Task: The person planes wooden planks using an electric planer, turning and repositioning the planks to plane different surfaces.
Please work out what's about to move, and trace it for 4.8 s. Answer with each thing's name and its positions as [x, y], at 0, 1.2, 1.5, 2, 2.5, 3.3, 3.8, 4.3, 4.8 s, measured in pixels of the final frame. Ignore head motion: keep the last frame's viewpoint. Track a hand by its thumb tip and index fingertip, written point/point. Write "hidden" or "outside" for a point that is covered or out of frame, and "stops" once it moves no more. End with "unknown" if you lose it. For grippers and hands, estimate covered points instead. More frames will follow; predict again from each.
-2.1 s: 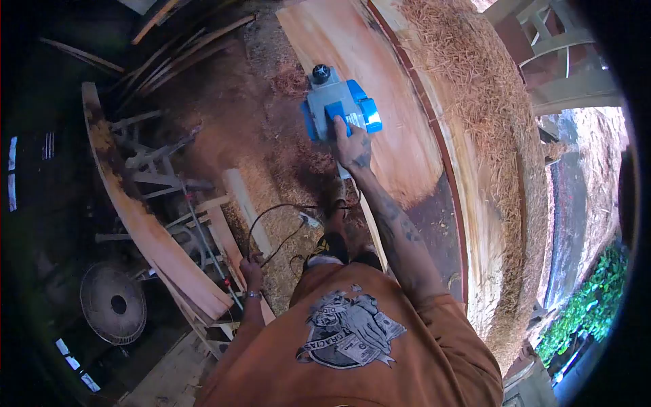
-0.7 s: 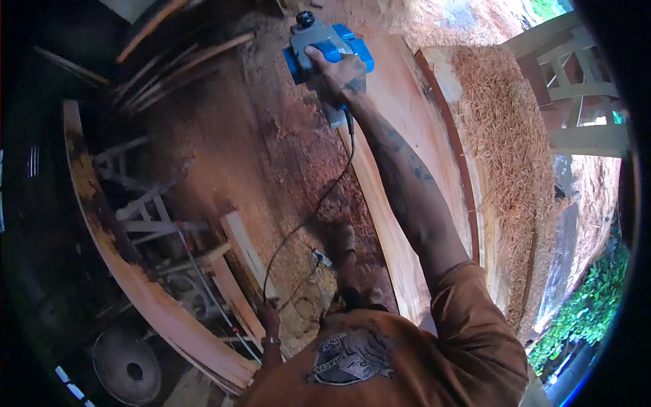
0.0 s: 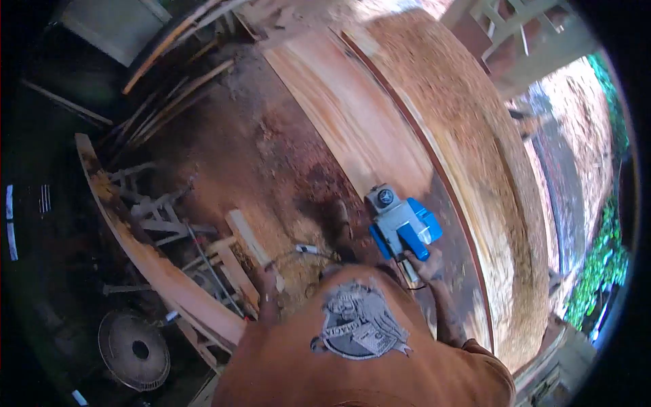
blue and grey electric planer: [402, 224] outside outside outside outside outside outside [463, 403] [464, 395]
black power cord: [310, 254] [403, 404] outside outside outside outside outside outside [419, 395]
left hand: [270, 266]/[273, 264] outside outside outside outside outside outside outside outside
right hand: [406, 254]/[413, 247] outside outside outside outside outside outside outside [462, 405]/[462, 402]

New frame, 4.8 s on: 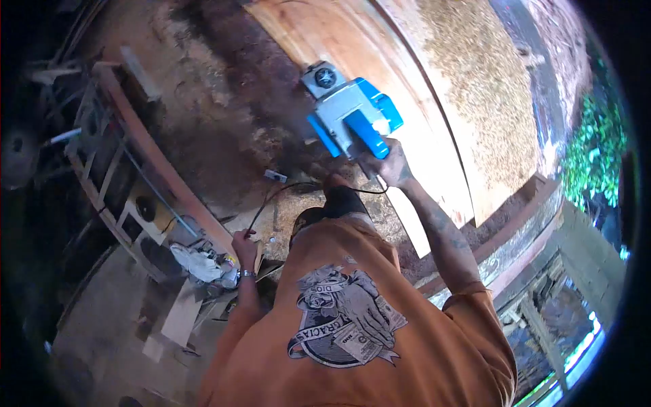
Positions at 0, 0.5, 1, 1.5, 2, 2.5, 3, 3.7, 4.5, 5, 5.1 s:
blue and grey electric planer: [350, 114] [316, 59] [288, 22] outside outside outside outside hidden hidden hidden hidden
black power cord: [295, 184] [277, 174] [239, 182] [237, 151] [206, 104] [200, 49] [177, 17] outside outside outside outside
left hand: [247, 238]/[252, 231] [240, 228]/[244, 223] [173, 205]/[174, 200] [146, 220]/[147, 215] [133, 198]/[134, 193] [128, 117]/[134, 114] [119, 76]/[124, 76] [110, 31]/[114, 29] [108, 19]/[110, 18] [114, 5]/[117, 1] [114, 6]/[117, 2]
right hand: [363, 160]/[362, 151] [330, 90]/[336, 88] [297, 47]/[301, 46] outside/[266, 1] outside outside outside unknown

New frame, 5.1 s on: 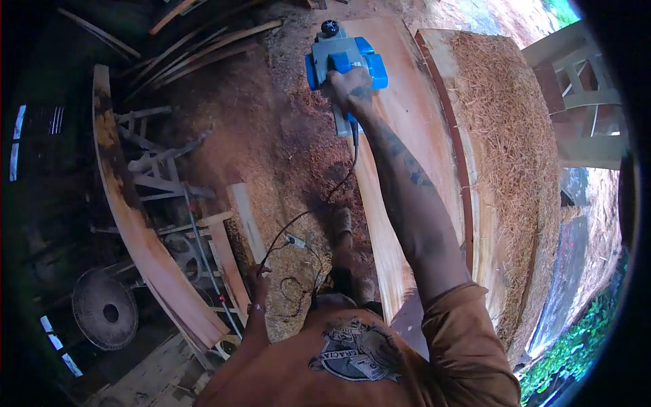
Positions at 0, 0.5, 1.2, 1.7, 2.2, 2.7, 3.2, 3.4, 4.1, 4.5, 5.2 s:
blue and grey electric planer: [342, 62] [327, 29] [330, 45] [413, 383] outside outside outside outside outside stops
black power cord: [310, 211] [309, 191] [279, 201] [319, 294] [309, 399] outside outside outside outside outside outside
left hand: [262, 273]/[267, 269] [256, 257]/[261, 256] [258, 232]/[262, 232] [284, 275]/[288, 269] [357, 368]/[359, 363] [366, 401]/[365, 395] outside outside outside outside outside
right hand: [331, 72]/[342, 80] [315, 44]/[326, 38] [320, 49]/[329, 38] [401, 397]/[406, 390] outside outside outside outside outside stops

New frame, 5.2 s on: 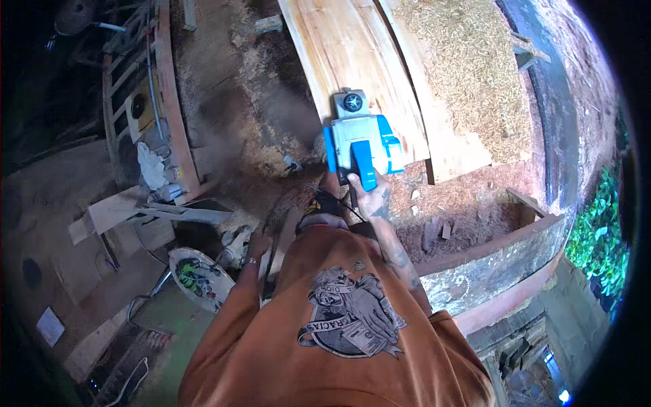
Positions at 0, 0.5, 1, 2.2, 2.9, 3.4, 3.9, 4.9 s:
blue and grey electric planer: [359, 141] [344, 91] [318, 36] outside outside outside outside outside
black power cord: [295, 193] [272, 185] [279, 184] [308, 69] [237, 44] [233, 10] outside outside
left hand: [269, 227]/[268, 224] [225, 217]/[222, 213] [220, 177]/[223, 177] [257, 31]/[258, 31] [170, 62]/[174, 59] [169, 19]/[174, 15] [174, 8]/[177, 7] outside
right hand: [351, 175]/[359, 169] [336, 119]/[345, 118] [311, 51]/[326, 61] outside outside outside outside outside

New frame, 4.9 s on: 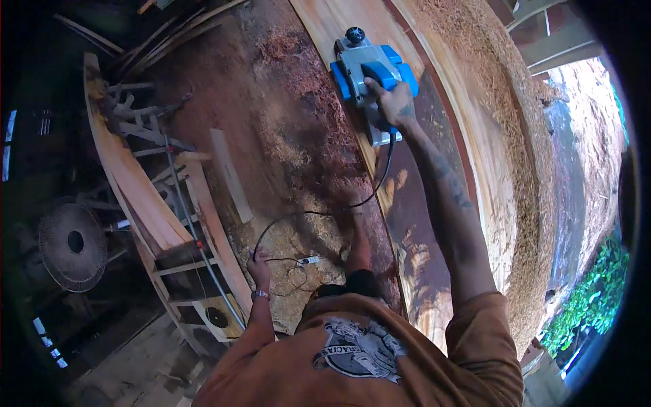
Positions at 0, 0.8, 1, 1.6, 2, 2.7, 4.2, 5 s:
blue and grey electric planer: [370, 74] outside outside outside outside outside [403, 97] [405, 116]
black power cord: [320, 213] [286, 132] [283, 121] [274, 100] [276, 91] [277, 75] [271, 111] [322, 150]
left hand: [252, 250]/[261, 247] [224, 155]/[232, 158] [223, 148]/[233, 150] [219, 131]/[229, 133] [218, 126]/[227, 131] [220, 116]/[230, 120] [239, 130]/[249, 139] [299, 73]/[299, 57]
right hand: [365, 81]/[384, 94] [326, 0]/[339, 13] outside/[336, 7] outside outside outside [431, 142]/[414, 144] [425, 164]/[411, 144]

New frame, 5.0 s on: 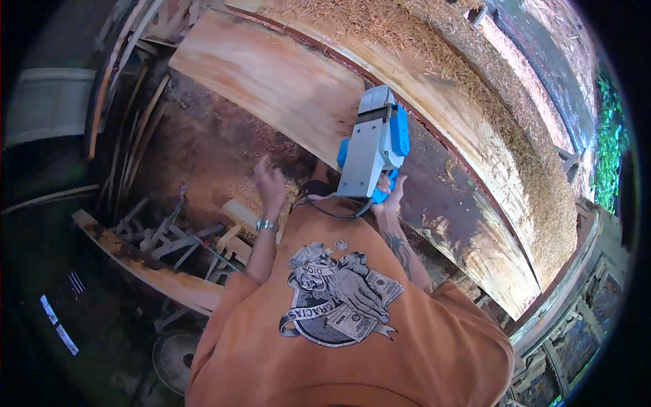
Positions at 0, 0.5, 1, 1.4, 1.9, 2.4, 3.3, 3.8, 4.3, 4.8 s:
blue and grey electric planer: [371, 146] [376, 151] [377, 149] [376, 145] [377, 147] [376, 147] [378, 146] [385, 154] [381, 160] [380, 153]
black power cord: [331, 213] [340, 219] [337, 214] [328, 199] [345, 213] [350, 214] [344, 218] [350, 219] [347, 221] [344, 219]
left hand: [276, 170]/[266, 156] [344, 157]/[351, 169] [346, 157]/[349, 169] [348, 136]/[345, 135] [381, 118]/[367, 117] [392, 124]/[374, 119] [377, 121]/[378, 123] [399, 125]/[398, 124] [396, 125]/[395, 128] [381, 116]/[387, 128]
right hand: [407, 174]/[388, 167] [392, 175]/[373, 168] [425, 169]/[414, 177] [411, 127]/[417, 124] [408, 124]/[414, 120] [407, 124]/[415, 121] [409, 125]/[417, 122] [414, 128]/[420, 124] [416, 136]/[423, 132] [413, 130]/[420, 127]

